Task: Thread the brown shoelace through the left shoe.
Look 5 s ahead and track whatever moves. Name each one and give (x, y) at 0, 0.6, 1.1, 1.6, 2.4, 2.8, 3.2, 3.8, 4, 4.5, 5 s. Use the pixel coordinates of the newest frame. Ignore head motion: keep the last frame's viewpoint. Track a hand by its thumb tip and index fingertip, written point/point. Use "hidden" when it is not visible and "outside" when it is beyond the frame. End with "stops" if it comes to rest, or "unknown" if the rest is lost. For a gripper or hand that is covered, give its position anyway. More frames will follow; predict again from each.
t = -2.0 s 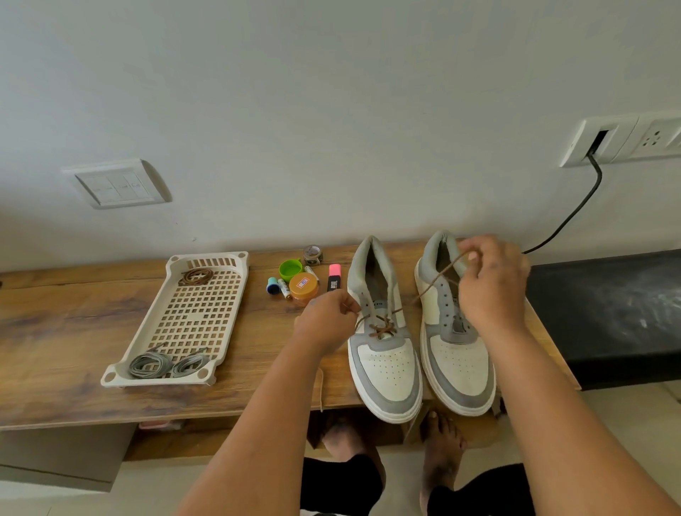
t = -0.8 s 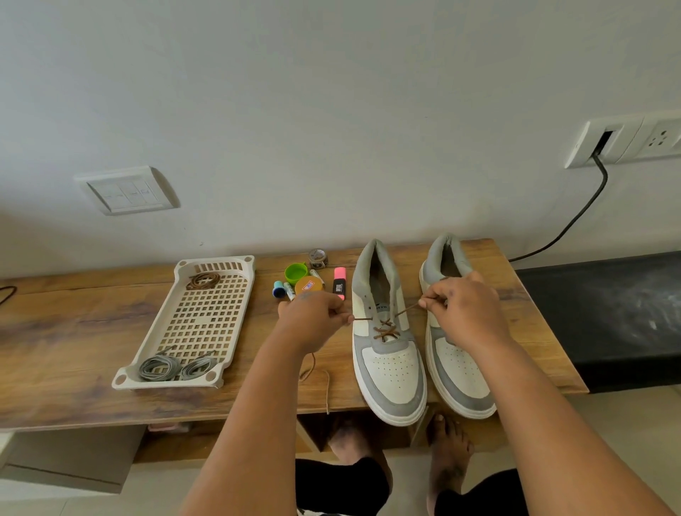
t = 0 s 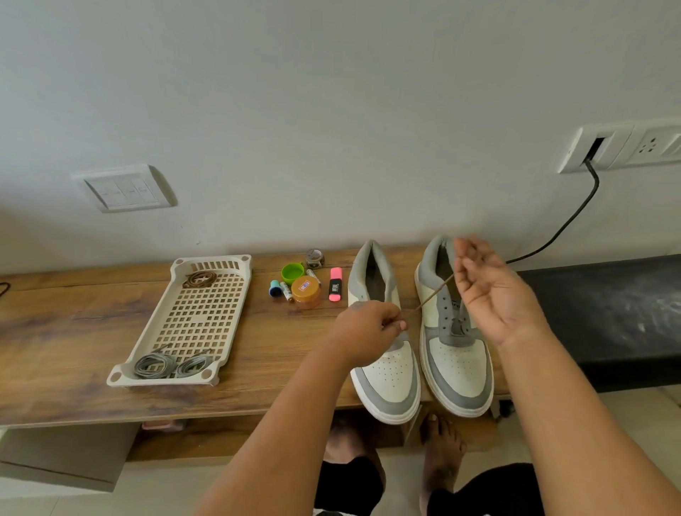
brown shoelace: (417, 307) (393, 328) (375, 321) (373, 334) (371, 337) (373, 333) (375, 332) (381, 324) stops
white and grey sneaker: (387, 351) (387, 351) (387, 351) (373, 342) (375, 341) stops
left hand: (403, 321)/(403, 324) (398, 282)/(395, 288) (343, 270)/(344, 269) (353, 298)/(357, 296) (362, 312)/(363, 309) (360, 307)/(361, 303) (360, 311)/(374, 290) (349, 309)/(375, 297) (349, 309)/(375, 297) (347, 311)/(373, 297) (348, 316)/(376, 295)
right hand: (463, 264)/(466, 238) (388, 296)/(396, 323) (373, 336)/(390, 341) (381, 299)/(374, 288) (377, 304)/(368, 299) (373, 306)/(364, 295) (373, 305)/(369, 307) (408, 276)/(399, 281) (420, 271)/(407, 275) (382, 317)/(388, 309) (418, 270)/(413, 278)

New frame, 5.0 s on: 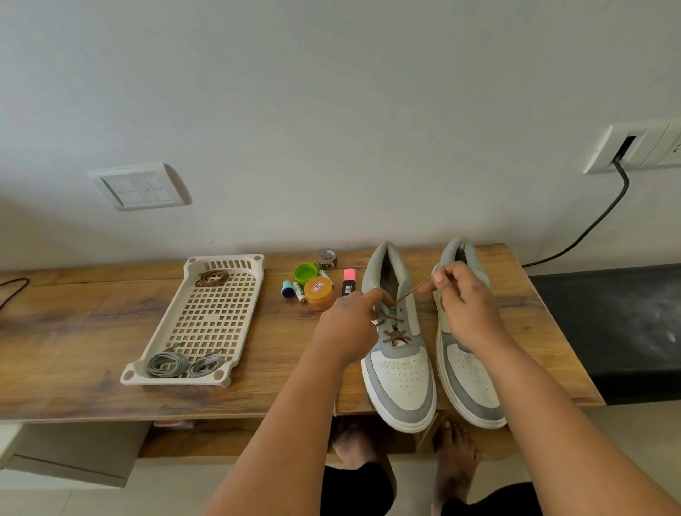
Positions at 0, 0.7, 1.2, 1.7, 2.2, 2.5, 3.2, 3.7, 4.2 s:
brown shoelace: (395, 327) (398, 327) (395, 360) (414, 339) (402, 346) (403, 342) stops
left hand: (363, 320)/(392, 299) (385, 325)/(376, 333) (405, 307)/(415, 337) (397, 309)/(401, 340) (407, 321)/(385, 344) (385, 292)/(385, 289) (391, 305)/(400, 306) (391, 298)/(396, 300) (389, 294)/(386, 298)
right hand: (437, 274)/(431, 282) (426, 296)/(407, 286) (399, 324)/(399, 319) (465, 308)/(454, 329) (403, 334)/(394, 331) (427, 311)/(425, 316) (415, 306)/(416, 303) (407, 314)/(402, 312) (402, 317)/(405, 311)

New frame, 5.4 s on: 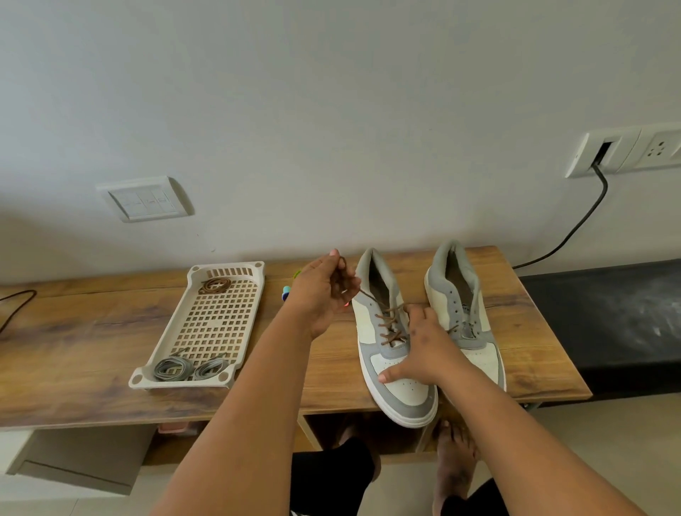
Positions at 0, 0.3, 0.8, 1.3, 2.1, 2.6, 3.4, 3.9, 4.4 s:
left hand: (337, 250)/(345, 264) (325, 239)/(337, 252) (375, 272)/(372, 294) (379, 283)/(376, 305) (376, 288)/(362, 291) (360, 290)/(356, 294) (363, 312)/(366, 308) (372, 308)/(372, 296) (366, 292)/(367, 294)
right hand: (376, 378)/(404, 308) (376, 373)/(404, 320) (380, 298)/(375, 275) (384, 295)/(378, 293) (388, 291)/(380, 284) (385, 291)/(385, 288) (375, 304)/(371, 308) (383, 296)/(377, 296) (380, 294)/(373, 290)

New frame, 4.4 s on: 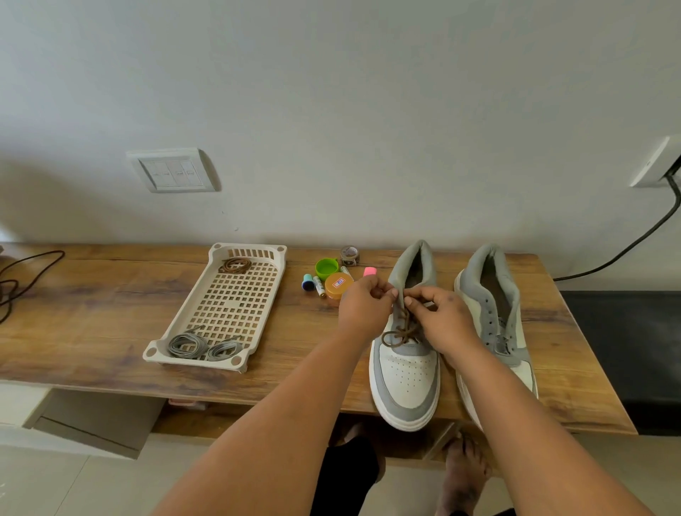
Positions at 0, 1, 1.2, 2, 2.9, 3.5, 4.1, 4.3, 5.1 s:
brown shoelace: (402, 332) (402, 320) (406, 321) (409, 322) (413, 340) (412, 338) (412, 338) (410, 334) (414, 339)
white and grey sneaker: (405, 345) (404, 343) (405, 343) (416, 358) stops
left hand: (393, 291)/(394, 293) (331, 245)/(336, 248) (374, 285)/(362, 286) (354, 267)/(362, 284) (394, 318)/(383, 319) (381, 317)/(371, 312) (406, 255)/(410, 270) (383, 271)/(381, 286) (419, 283)/(422, 292)
right hand: (408, 295)/(400, 290) (402, 309)/(403, 278) (416, 298)/(403, 279) (435, 293)/(422, 288) (418, 326)/(425, 326) (427, 300)/(439, 312) (452, 272)/(447, 281) (462, 289)/(453, 279) (424, 286)/(436, 278)

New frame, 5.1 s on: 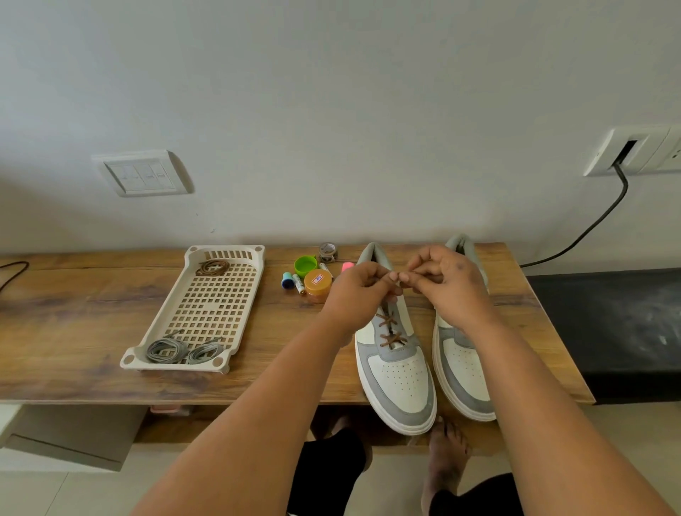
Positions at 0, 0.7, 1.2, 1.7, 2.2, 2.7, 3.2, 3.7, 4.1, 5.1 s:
left hand: (393, 274)/(396, 283) (376, 279)/(370, 283) (388, 288)/(385, 292) (392, 293)/(388, 299) (397, 288)/(388, 301) (363, 282)/(375, 285) (375, 282)/(374, 285) (376, 301)/(363, 309) (369, 293)/(356, 306) (410, 184)/(388, 164)
right hand: (398, 277)/(408, 268) (389, 291)/(391, 289) (399, 295)/(407, 281) (399, 294)/(408, 281) (412, 293)/(416, 281) (394, 298)/(397, 299) (411, 286)/(411, 281) (406, 282)/(410, 291) (408, 280)/(417, 291) (423, 198)/(422, 184)

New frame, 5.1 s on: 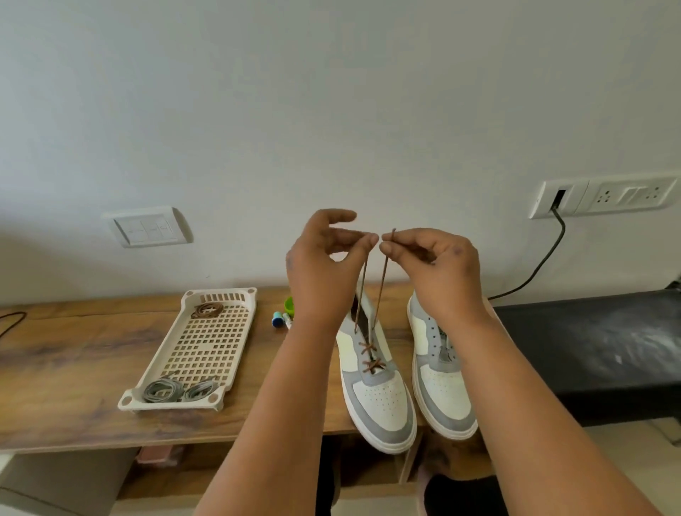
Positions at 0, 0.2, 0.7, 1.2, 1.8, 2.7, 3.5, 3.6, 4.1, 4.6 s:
left hand: (373, 235)/(356, 220) (377, 234)/(358, 229) (382, 223)/(382, 221) (374, 221)/(377, 223) (373, 219)/(374, 221) (364, 324)/(364, 329) (343, 276)/(359, 274) (346, 256)/(357, 245) (365, 211)/(368, 210) (369, 210)/(374, 212)
right hand: (385, 244)/(383, 234) (389, 234)/(389, 228) (399, 222)/(399, 216) (395, 214)/(397, 212) (399, 213)/(397, 210) (378, 324)/(387, 330) (403, 273)/(397, 245) (390, 257)/(400, 221) (383, 214)/(384, 205) (384, 212)/(387, 202)

